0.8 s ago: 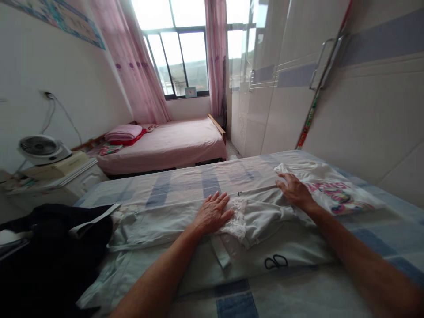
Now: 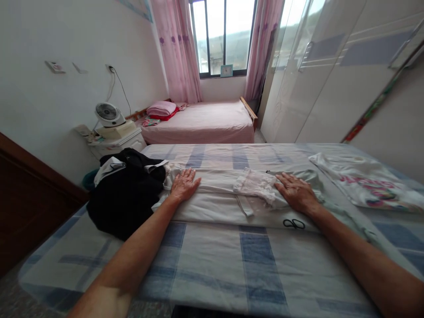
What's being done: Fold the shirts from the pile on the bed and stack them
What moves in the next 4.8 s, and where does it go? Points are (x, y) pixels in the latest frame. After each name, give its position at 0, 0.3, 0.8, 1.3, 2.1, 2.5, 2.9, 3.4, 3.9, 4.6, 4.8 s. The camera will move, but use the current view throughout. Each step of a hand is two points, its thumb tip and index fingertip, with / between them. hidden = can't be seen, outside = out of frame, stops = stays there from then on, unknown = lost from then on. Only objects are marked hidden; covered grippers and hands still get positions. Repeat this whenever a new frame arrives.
left hand: (199, 179)/(195, 172) (200, 189)/(203, 185) (191, 189)/(194, 189) (188, 187)/(191, 189) (176, 186)/(176, 187) (177, 182)/(174, 184) (167, 177)/(170, 173) (173, 175)/(172, 190) (166, 171)/(179, 180) (182, 177)/(181, 177) (183, 174)/(182, 176)
right hand: (277, 186)/(276, 177) (278, 187)/(274, 180) (237, 193)/(234, 190) (236, 192)/(234, 191) (235, 194)/(233, 195) (226, 202)/(222, 192) (178, 217)/(179, 202) (191, 184)/(191, 189) (183, 199)/(180, 198) (224, 185)/(224, 170) (231, 191)/(233, 179)

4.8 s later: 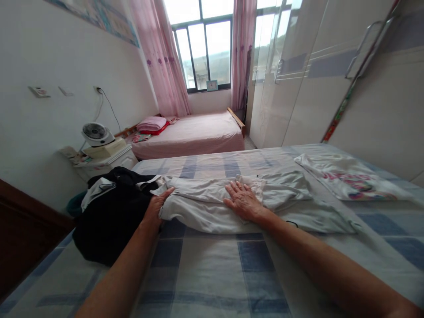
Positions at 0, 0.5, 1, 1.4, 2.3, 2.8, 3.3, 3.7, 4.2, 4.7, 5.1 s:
pale green T-shirt with black script: (246, 207) (261, 202) (289, 206) (286, 206) (279, 211) (283, 207) (283, 206) (277, 203) (277, 203) (279, 205) (284, 202)
left hand: (175, 188)/(175, 189) (214, 162)/(212, 163) (311, 178)/(307, 177) (267, 199)/(264, 185) (260, 191)/(250, 179) (259, 191)/(244, 178) (258, 192)/(243, 178) (259, 192)/(243, 178) (255, 188)/(238, 177) (245, 200)/(238, 198) (272, 209)/(269, 197)
right hand: (226, 199)/(226, 187) (258, 176)/(252, 170) (324, 174)/(306, 176) (303, 182)/(303, 173) (269, 189)/(267, 179) (307, 175)/(298, 168) (306, 168)/(304, 169) (283, 178)/(278, 169) (283, 210)/(280, 193) (279, 195)/(274, 185) (252, 186)/(259, 189)

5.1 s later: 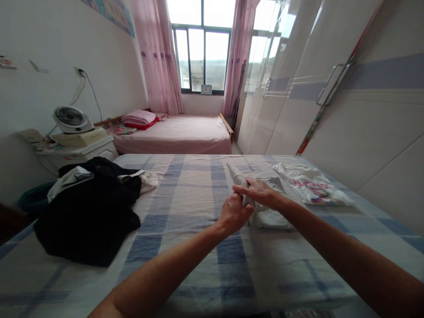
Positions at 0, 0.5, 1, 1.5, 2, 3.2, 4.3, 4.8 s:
pale green T-shirt with black script: (260, 201) (263, 170) (228, 185) (228, 187) (228, 187) (230, 196) stops
left hand: (249, 207)/(248, 196) (266, 221)/(274, 225) (207, 179)/(217, 184) (222, 209)/(226, 200) (223, 201)/(223, 196) (224, 191)/(214, 179) (210, 183)/(202, 174) (210, 183)/(202, 174)
right hand: (234, 186)/(240, 189) (264, 149)/(266, 146) (247, 197)/(246, 197) (262, 190)/(262, 195) (249, 185)/(252, 191) (233, 167)/(232, 169) (266, 166)/(266, 160) (364, 205)/(362, 207)

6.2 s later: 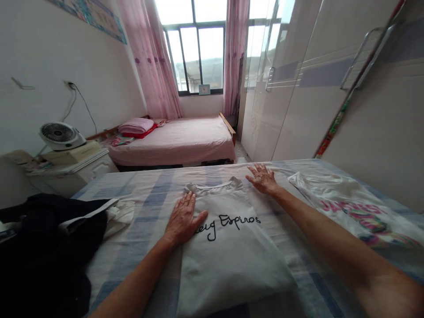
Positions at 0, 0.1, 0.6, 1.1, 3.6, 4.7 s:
pale green T-shirt with black script: (229, 247) (229, 247) (229, 247) (224, 247) (379, 227) (364, 254)
left hand: (205, 211)/(195, 195) (205, 212)/(195, 195) (205, 211)/(195, 195) (225, 305)/(239, 265) (186, 227)/(187, 212) (53, 215)/(34, 209)
right hand: (248, 175)/(250, 167) (251, 172)/(255, 166) (261, 189)/(259, 179) (291, 282)/(288, 299) (400, 222)/(417, 207) (260, 215)/(263, 203)

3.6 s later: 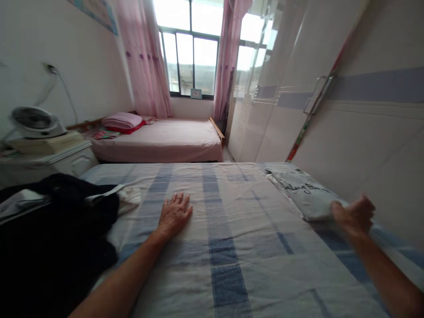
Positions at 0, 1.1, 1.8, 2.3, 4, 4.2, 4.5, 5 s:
pale green T-shirt with black script: (310, 194) (296, 197) stops
black polo shirt with white collar: (53, 243) (53, 243) (57, 248) (37, 253) (130, 248) stops
white shirt with navy print: (129, 199) (129, 199) (129, 199) (129, 199) (129, 199) (66, 248) (56, 224) (48, 231)
left hand: (189, 207)/(188, 196) (84, 189)/(65, 183) (63, 197)/(59, 195) (122, 167)/(123, 167) (137, 214)/(133, 195) (105, 232)/(122, 216) (36, 191)/(59, 176) (113, 214)/(105, 195)
right hand: (324, 195)/(333, 188) (245, 198)/(247, 191) stops

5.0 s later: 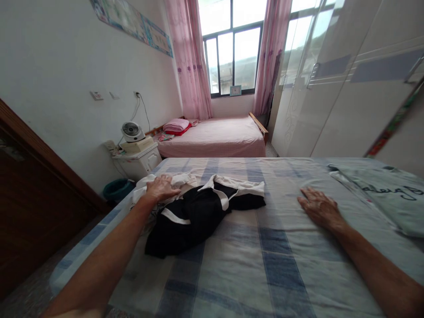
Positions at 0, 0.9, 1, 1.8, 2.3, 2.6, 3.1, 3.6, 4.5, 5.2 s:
black polo shirt with white collar: (199, 215) (199, 215) (199, 215) (240, 160) (252, 208) (252, 210) (255, 204) (253, 209) (265, 178) (253, 187)
left hand: (182, 192)/(176, 179) (179, 182)/(179, 176) (195, 185)/(194, 178) (208, 125)/(211, 127) (211, 180)/(208, 172) (230, 180)/(226, 170) (207, 179)/(205, 179) (220, 167)/(211, 159) (166, 126)/(165, 127) (214, 201)/(214, 191)
right hand: (301, 197)/(302, 191) (301, 198)/(302, 191) (301, 198)/(302, 191) (301, 198)/(301, 190) (302, 198)/(297, 193) (289, 199)/(286, 196) (305, 185)/(302, 185) (290, 196)/(286, 193) (394, 136)/(382, 128) (303, 224)/(297, 210)

